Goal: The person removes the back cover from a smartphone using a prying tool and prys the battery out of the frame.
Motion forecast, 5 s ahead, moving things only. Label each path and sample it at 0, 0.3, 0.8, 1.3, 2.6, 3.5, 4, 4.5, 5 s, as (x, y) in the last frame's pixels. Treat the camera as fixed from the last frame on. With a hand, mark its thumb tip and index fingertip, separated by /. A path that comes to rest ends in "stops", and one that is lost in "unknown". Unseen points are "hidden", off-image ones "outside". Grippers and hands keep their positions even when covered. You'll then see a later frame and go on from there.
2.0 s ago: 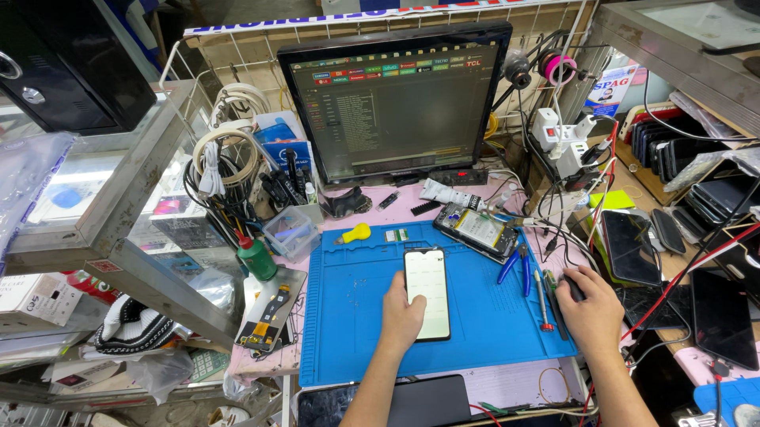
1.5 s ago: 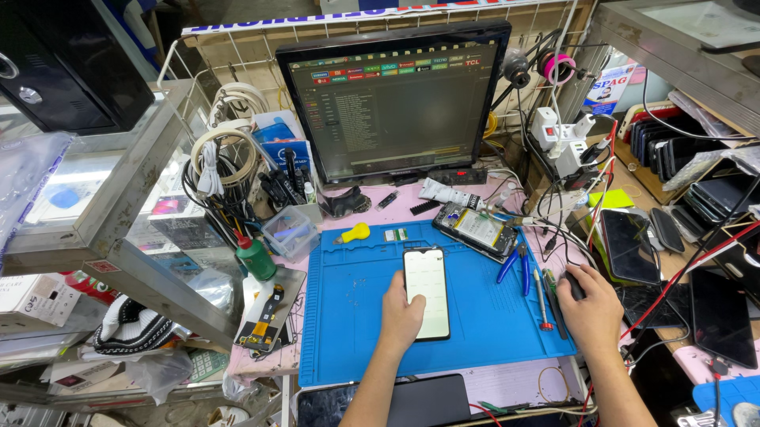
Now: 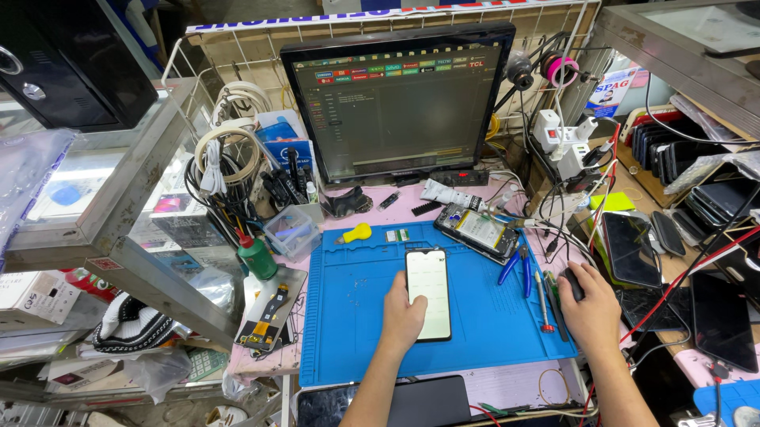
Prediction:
left hand: (421, 296)/(421, 277) (421, 296)/(422, 277) (421, 296)/(421, 277) (421, 296)/(422, 278) (423, 298)/(422, 277) (425, 300)/(423, 279) (428, 305)/(431, 274) stops
right hand: (561, 279)/(571, 263) (560, 280)/(570, 264) (561, 279)/(570, 265) (561, 280)/(570, 266) (565, 281)/(577, 264) (440, 297)/(436, 276) (450, 293)/(445, 273) (447, 296)/(444, 273) (446, 299)/(442, 275)

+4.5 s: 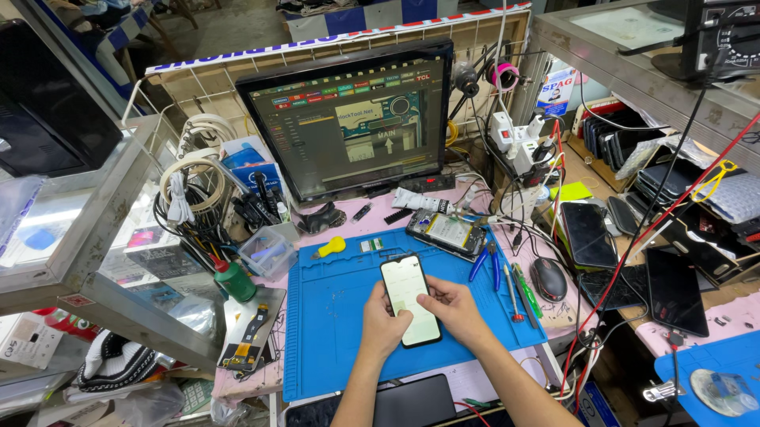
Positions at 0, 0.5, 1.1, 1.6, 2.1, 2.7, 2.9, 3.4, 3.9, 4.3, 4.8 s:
black smartphone: (411, 300) (410, 303) (424, 295) (425, 299) (422, 301) (423, 304) (423, 303) (423, 298) (429, 292) (436, 285) (428, 288)
left hand: (408, 309)/(403, 284) (407, 307)/(401, 288) (402, 303)/(405, 289) (412, 307)/(412, 302) (410, 324)/(418, 318) (410, 313)/(414, 310) (402, 320)/(408, 317) (403, 318)/(403, 321) (414, 327)/(415, 328) (352, 331)/(340, 338) (290, 335)/(289, 327)
right hand: (420, 297)/(416, 276) (419, 300)/(414, 278) (433, 287)/(425, 273) (433, 286)/(422, 277) (431, 286)/(422, 278) (430, 289)/(422, 280) (430, 287)/(422, 279) (434, 284)/(428, 275) (446, 279)/(439, 271) (447, 275)/(438, 264) (441, 276)/(435, 264)

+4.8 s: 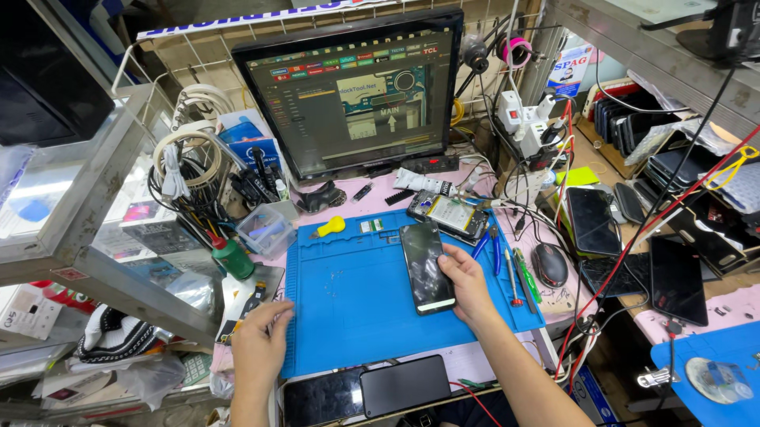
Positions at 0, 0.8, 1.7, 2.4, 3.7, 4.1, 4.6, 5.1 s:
black smartphone: (427, 269) (426, 274) (413, 304) (413, 299) (413, 297) (414, 299) (414, 298) (418, 287)
left hand: (288, 313)/(287, 305) (292, 300)/(279, 293) (385, 276)/(395, 269) (397, 267)/(400, 256) (383, 246)/(383, 240) (397, 254)/(394, 255) (394, 243)/(388, 248) (350, 232)/(350, 233)
right hand: (441, 258)/(436, 245) (441, 262)/(435, 251) (418, 291)/(412, 279) (421, 285)/(415, 276) (419, 286)/(414, 277) (418, 286)/(414, 277) (417, 286)/(415, 275) (431, 274)/(427, 265)

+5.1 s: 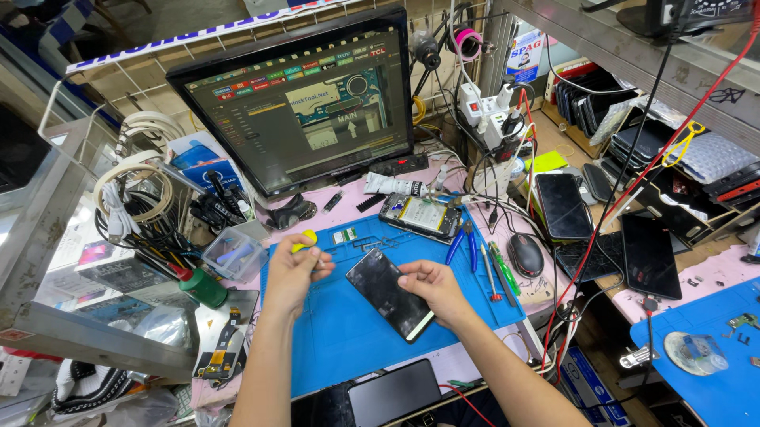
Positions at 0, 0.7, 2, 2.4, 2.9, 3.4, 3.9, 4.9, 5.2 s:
black smartphone: (391, 295) (388, 296) (387, 313) stops
left hand: (315, 248)/(315, 248) (289, 285)/(290, 273) (355, 286)/(359, 276) (352, 285)/(357, 277) (358, 291)/(359, 264) (339, 264)/(344, 254) (358, 270)/(361, 268) (355, 278)/(352, 277) (354, 279)/(351, 272)
right hand: (401, 281)/(397, 272) (400, 282)/(394, 272) (392, 298)/(386, 288) stops

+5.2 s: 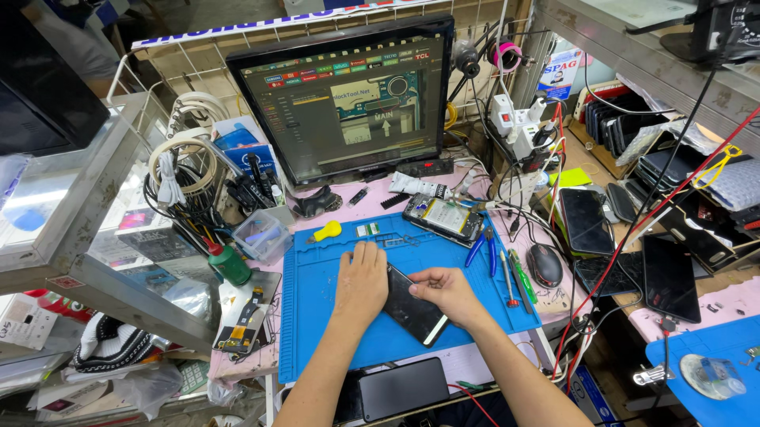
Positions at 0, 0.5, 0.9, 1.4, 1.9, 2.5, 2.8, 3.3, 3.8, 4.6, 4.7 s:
black smartphone: (408, 304) (409, 302) (410, 303) (406, 304) (416, 285) (412, 286) (413, 288) stops
left hand: (382, 269)/(380, 262) (382, 277)/(384, 258) (381, 273)/(384, 265) (350, 232)/(351, 233) (338, 264)/(342, 275) (377, 271)/(372, 250) (380, 272)/(374, 261) (368, 274)/(370, 270) (377, 268)/(376, 263) (368, 260)/(375, 261) (366, 263)/(376, 269)
right hand: (413, 290)/(409, 280) (414, 287)/(410, 279) (414, 287)/(409, 278) (413, 293)/(410, 283) (428, 273)/(420, 265) (427, 275)/(420, 266) stops

